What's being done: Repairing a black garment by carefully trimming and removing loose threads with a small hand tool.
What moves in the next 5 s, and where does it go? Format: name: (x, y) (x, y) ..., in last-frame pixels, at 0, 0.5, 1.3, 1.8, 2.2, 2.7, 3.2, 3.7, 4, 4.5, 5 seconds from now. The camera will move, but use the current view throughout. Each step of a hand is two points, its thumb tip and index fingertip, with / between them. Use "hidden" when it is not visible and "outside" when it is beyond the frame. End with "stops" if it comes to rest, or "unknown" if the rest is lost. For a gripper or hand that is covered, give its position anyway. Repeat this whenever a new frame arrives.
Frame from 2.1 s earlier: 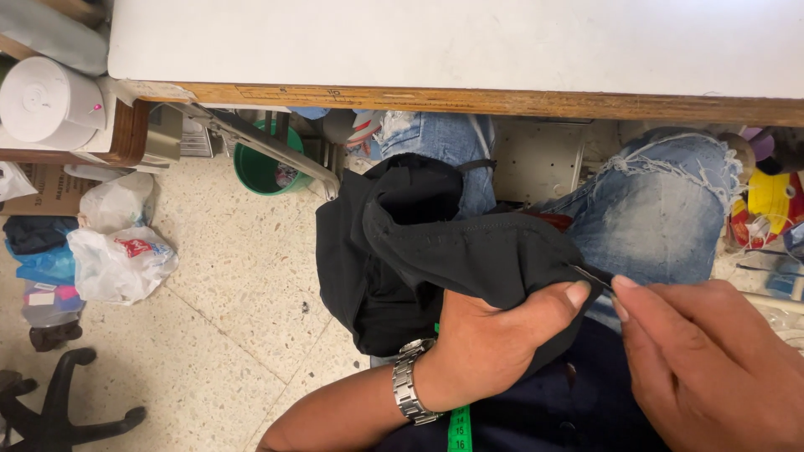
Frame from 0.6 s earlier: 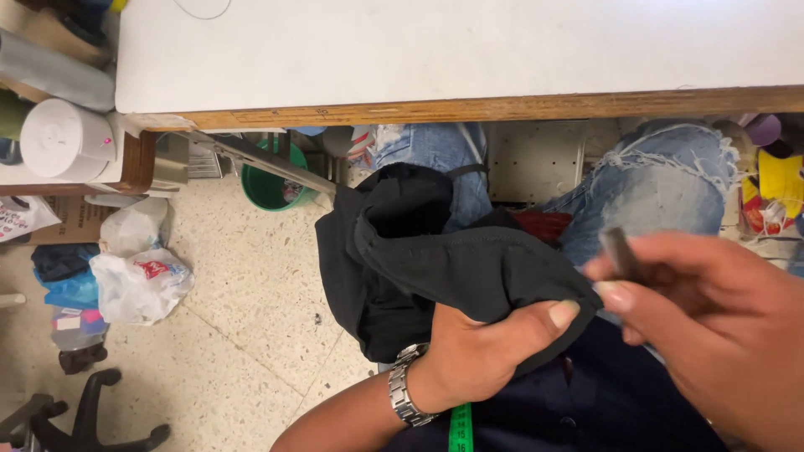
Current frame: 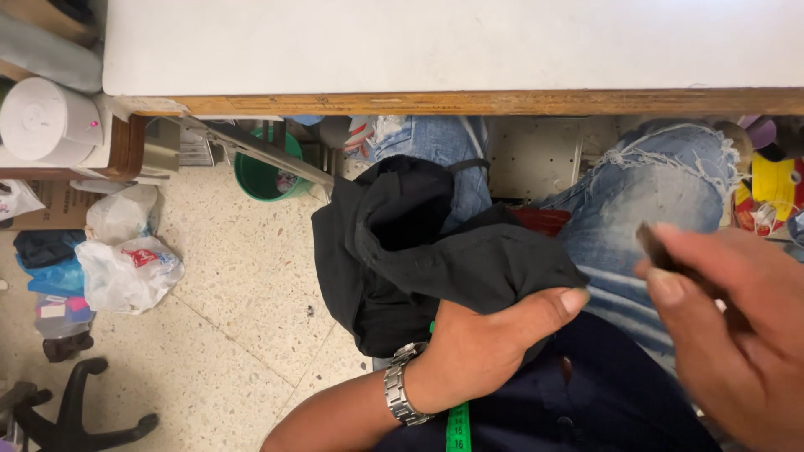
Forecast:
black garment: (430, 257) (431, 258) (437, 257) (436, 258) (419, 264) (453, 259) (457, 256) (420, 306) (418, 294) (417, 277) (419, 272)
thin metal blade with red handle: (672, 264) (611, 290) (605, 291) (678, 295) (661, 276) (642, 255) (681, 217) (579, 291) (554, 254) (608, 229) (534, 303)
left hand: (585, 286)/(551, 317) (600, 284)/(544, 324) (605, 301)/(597, 316) (584, 290)/(588, 286) (587, 343)/(580, 263) (436, 187)/(421, 135) (430, 163)/(450, 212) (444, 247)/(485, 217) (428, 262)/(425, 205) (466, 283)/(448, 288) (455, 364)/(421, 365)
right hand: (648, 279)/(655, 231) (629, 304)/(625, 276) (636, 324)/(619, 288) (679, 308)/(695, 278) (581, 261)/(586, 219) (610, 245)/(583, 234) (644, 187)/(620, 188) (512, 295)/(510, 254) (499, 269)/(503, 261) (546, 243)/(551, 231) (548, 312)/(532, 279)

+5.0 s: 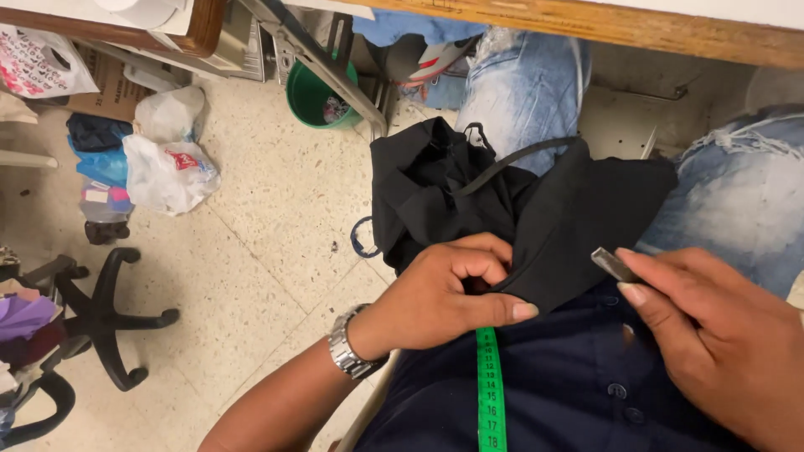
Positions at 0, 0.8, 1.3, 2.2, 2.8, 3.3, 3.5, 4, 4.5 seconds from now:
black garment: (509, 211) (510, 193) (497, 198) (514, 203) (512, 204) (512, 205) (510, 208) (514, 206) (515, 217)
thin metal blade with red handle: (621, 270) (530, 292) (675, 177) (783, 181) (699, 183) (633, 185) hidden hidden hidden
left hand: (529, 311)/(489, 306) (540, 309)/(491, 310) (522, 313)/(471, 301) (528, 278)/(506, 281) (553, 308)/(528, 307) (560, 336)/(525, 329) (554, 334)/(522, 325) (557, 355)/(532, 345) (551, 364)/(528, 351)
right hand: (637, 282)/(625, 245) (582, 286)/(569, 273) (664, 192)/(663, 186) (760, 215)/(741, 173) (600, 274)/(597, 264) (632, 237)/(647, 257) (606, 250)/(607, 237) (610, 258)/(621, 258) (607, 293)/(604, 245)

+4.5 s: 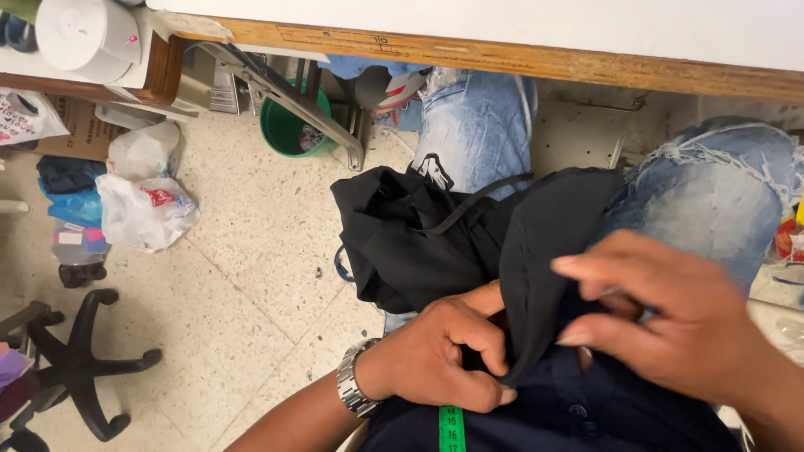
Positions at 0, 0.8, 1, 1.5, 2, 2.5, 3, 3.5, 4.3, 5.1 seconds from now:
thin metal blade with red handle: hidden (607, 293) (618, 289) (617, 261) (616, 232) (629, 248) (641, 264) (627, 259) (609, 252) hidden
left hand: (515, 394)/(492, 383) (492, 335)/(466, 318) (510, 329)/(491, 336) (539, 343)/(520, 352) (544, 367)/(524, 363) (536, 395)/(496, 390) (544, 391)/(505, 377) (565, 328)/(544, 324) (579, 344)/(553, 347) (583, 358)/(558, 364)
right hand: (566, 318)/(559, 271) (564, 306)/(563, 289) (613, 305)/(585, 266) (584, 314)/(591, 324) (613, 288)/(639, 302) (621, 262)/(657, 288) (641, 276)/(644, 291) (650, 313)/(648, 300) (621, 299)/(633, 312) (607, 321)/(593, 297)

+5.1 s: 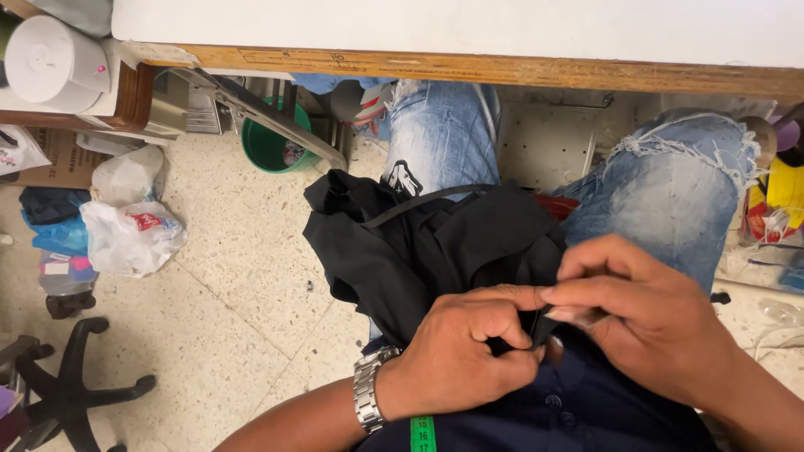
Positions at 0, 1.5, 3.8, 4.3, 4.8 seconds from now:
black garment: (431, 254) (431, 270) hidden hidden (382, 245)
left hand: (541, 347)/(517, 354) (389, 341)/(401, 333) unknown
right hand: (566, 310)/(551, 289) (571, 299)/(563, 238) unknown

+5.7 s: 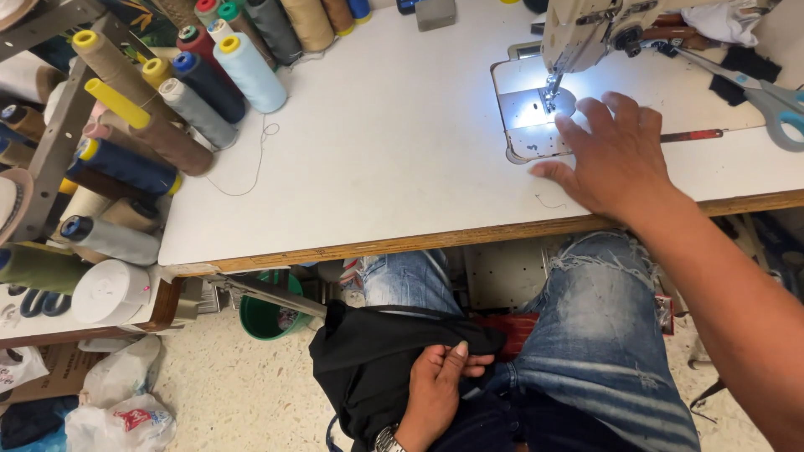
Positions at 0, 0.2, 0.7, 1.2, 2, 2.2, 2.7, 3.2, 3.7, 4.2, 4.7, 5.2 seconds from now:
black garment: (383, 362) (387, 361) (387, 364) (389, 360) (395, 353) (395, 352) (400, 352) (403, 351) (401, 350) (399, 351) (402, 349) (399, 359)
left hand: (465, 341)/(470, 360) (467, 343)/(472, 359) (467, 343)/(470, 359) (469, 345)/(467, 373) (477, 350)/(486, 367) (475, 352)/(488, 373) (463, 350)/(480, 380) (466, 352)/(490, 377) (476, 363)/(494, 380) (481, 368)/(493, 381) stops
right hand: (534, 164)/(561, 126) (535, 149)/(560, 116) (531, 144)/(557, 110) (564, 156)/(577, 138) (498, 359)/(500, 360) (504, 373)/(510, 377) (528, 386)/(536, 392) (668, 329)/(671, 331) (530, 354)/(528, 357) (502, 367)/(498, 369) (538, 354)/(537, 339) (515, 373)/(514, 379)

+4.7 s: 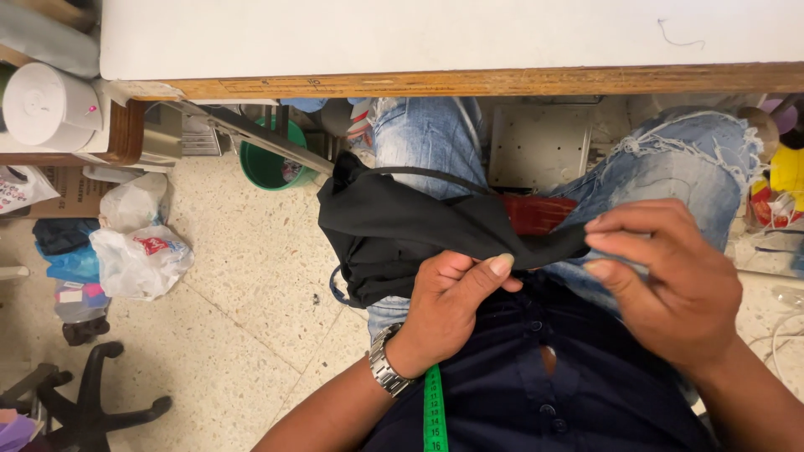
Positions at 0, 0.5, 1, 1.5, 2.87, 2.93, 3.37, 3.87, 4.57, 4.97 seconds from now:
black garment: (412, 229) (407, 239) (402, 233) (397, 242) (402, 247) (402, 247) (405, 247) (412, 232) (413, 237) (422, 233)
left hand: (508, 262)/(515, 281) (505, 263)/(516, 284) (527, 250)/(542, 279) (517, 255)/(520, 288) (527, 262)/(545, 278) (528, 262)/(545, 279) (530, 260)/(541, 283) (494, 268)/(441, 299) (507, 267)/(497, 298) (498, 266)/(501, 295)
right hand: (589, 260)/(595, 241) (555, 280)/(549, 284) outside outside outside outside outside (667, 126)/(667, 169) (570, 259)/(565, 264) (602, 261)/(611, 238)

